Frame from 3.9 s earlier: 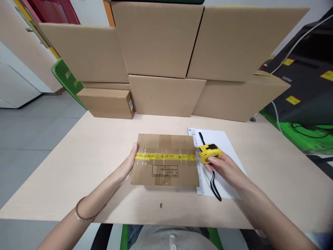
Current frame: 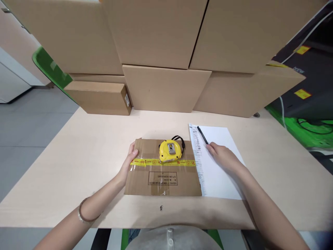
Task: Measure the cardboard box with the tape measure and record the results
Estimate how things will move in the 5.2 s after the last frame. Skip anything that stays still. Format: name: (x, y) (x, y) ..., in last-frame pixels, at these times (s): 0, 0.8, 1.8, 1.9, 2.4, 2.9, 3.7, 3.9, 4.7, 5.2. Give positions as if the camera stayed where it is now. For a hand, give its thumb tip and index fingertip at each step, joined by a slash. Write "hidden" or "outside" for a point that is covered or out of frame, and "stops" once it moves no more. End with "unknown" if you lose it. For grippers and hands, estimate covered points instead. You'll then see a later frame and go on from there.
black pen: (203, 137) (226, 152) (227, 150) (226, 151) (226, 150) (225, 149) (225, 148) (224, 148) (225, 146) (196, 144)
right hand: (206, 145)/(211, 153) (199, 157)/(209, 158) (200, 156)/(208, 158) (200, 155)/(208, 159) (200, 155)/(209, 159) (200, 155)/(210, 158) (201, 155)/(210, 157) (201, 156)/(211, 158) (201, 152)/(210, 156) (202, 139)/(209, 148)

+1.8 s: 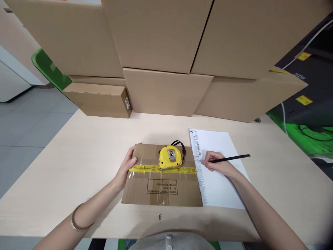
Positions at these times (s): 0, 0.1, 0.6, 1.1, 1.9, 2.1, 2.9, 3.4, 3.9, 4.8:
yellow tape measure: (170, 157) (170, 157) (170, 157) (170, 157) (170, 157) (170, 157) (170, 157) (170, 157) (156, 162) (204, 164)
black pen: (229, 158) (228, 159) (228, 159) (227, 158) (227, 157) (226, 157) (227, 156) (197, 153) stops
left hand: (137, 156)/(141, 146) (137, 156)/(141, 146) (137, 157)/(141, 147) (137, 157)/(141, 148) (137, 156)/(142, 148) (137, 157)/(142, 148) (137, 156)/(142, 148) (137, 157)/(143, 149) (129, 153)/(143, 152) (134, 158)/(144, 152)
right hand: (200, 162)/(209, 165) (200, 161)/(208, 165) (200, 161)/(209, 166) (201, 161)/(210, 164) (202, 161)/(211, 163) (202, 162)/(211, 164) (202, 158)/(211, 162) (203, 145)/(209, 154) (152, 171)/(157, 153) (198, 172)/(194, 163)

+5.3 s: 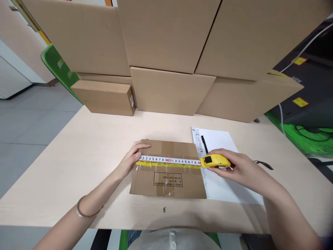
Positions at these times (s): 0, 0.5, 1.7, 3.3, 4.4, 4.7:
cardboard box with yellow tape: (169, 169) (169, 169) (167, 169) (170, 166) (179, 164) (178, 162)
yellow tape measure: (215, 161) (202, 155) (196, 179) (212, 159) (192, 149) (235, 153)
left hand: (140, 151)/(148, 147) (138, 152)/(148, 147) (181, 217)/(194, 200) (142, 146)/(151, 141) (144, 184)/(144, 152) (144, 184)/(144, 152)
right hand: (210, 167)/(206, 158) (196, 164)/(193, 156) (204, 181)/(192, 183) (211, 163)/(209, 162) (189, 160)/(189, 150) (230, 161)/(227, 154)

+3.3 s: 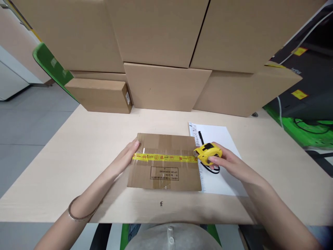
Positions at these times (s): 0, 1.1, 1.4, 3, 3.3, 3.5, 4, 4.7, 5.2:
cardboard box with yellow tape: (165, 162) (174, 159) (174, 158) (166, 166) stops
yellow tape measure: (208, 153) (187, 144) (230, 147) (173, 150) stops
black pen: (201, 139) (201, 139) (201, 139) (201, 139) (201, 139) (204, 138) (231, 147) (225, 146) (224, 146)
left hand: (137, 142)/(147, 137) (140, 179)/(139, 148) (140, 179)/(139, 148) (138, 144)/(144, 142) stops
right hand: (206, 157)/(204, 156) (182, 154)/(183, 145) (224, 155)/(222, 148) (172, 144)/(172, 141) (206, 144)/(214, 152) (204, 151)/(210, 158) (200, 153)/(208, 156) (199, 155)/(207, 158) (199, 156)/(207, 159)

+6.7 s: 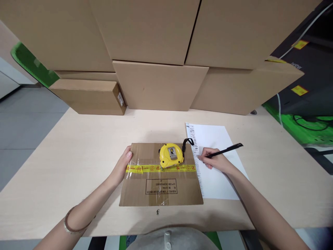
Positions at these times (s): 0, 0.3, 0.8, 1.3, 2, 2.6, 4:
yellow tape measure: (171, 155) (171, 155) (171, 155) (171, 155) (171, 155) (171, 155) (136, 155)
black pen: (223, 151) (223, 150) (222, 150) (221, 149) (223, 147) (222, 148) (204, 147)
left hand: (132, 149)/(140, 146) (133, 149)/(140, 146) (132, 149)/(140, 147) (132, 149)/(140, 146) (132, 149)/(140, 146) (132, 149)/(141, 146) (115, 149)/(139, 145)
right hand: (198, 157)/(206, 161) (198, 157)/(206, 161) (198, 157)/(207, 161) (198, 158)/(207, 160) (199, 156)/(207, 159) (199, 155)/(207, 159) (130, 168)/(130, 149)

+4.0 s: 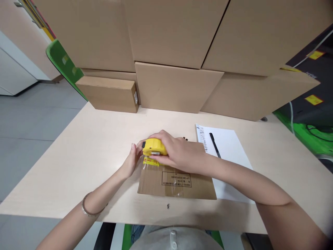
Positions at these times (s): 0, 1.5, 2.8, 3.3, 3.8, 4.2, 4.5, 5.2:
cardboard box with yellow tape: (176, 172) (176, 171) (177, 168) (177, 168) (175, 167) (185, 156) (184, 162) (187, 157)
yellow tape measure: (154, 148) (148, 152) (195, 131) (205, 196) (217, 156) (253, 146) (181, 143) (244, 151)
left hand: (133, 142)/(153, 140) (135, 147)/(152, 142) (195, 227)/(207, 197) (197, 239)/(190, 207) unknown
right hand: (150, 159)/(149, 141) (153, 157)/(146, 150) (200, 132)/(189, 128) (214, 200)/(205, 198) (219, 157)/(218, 156) (251, 150)/(247, 142) (183, 155)/(182, 140) (243, 159)/(239, 149)

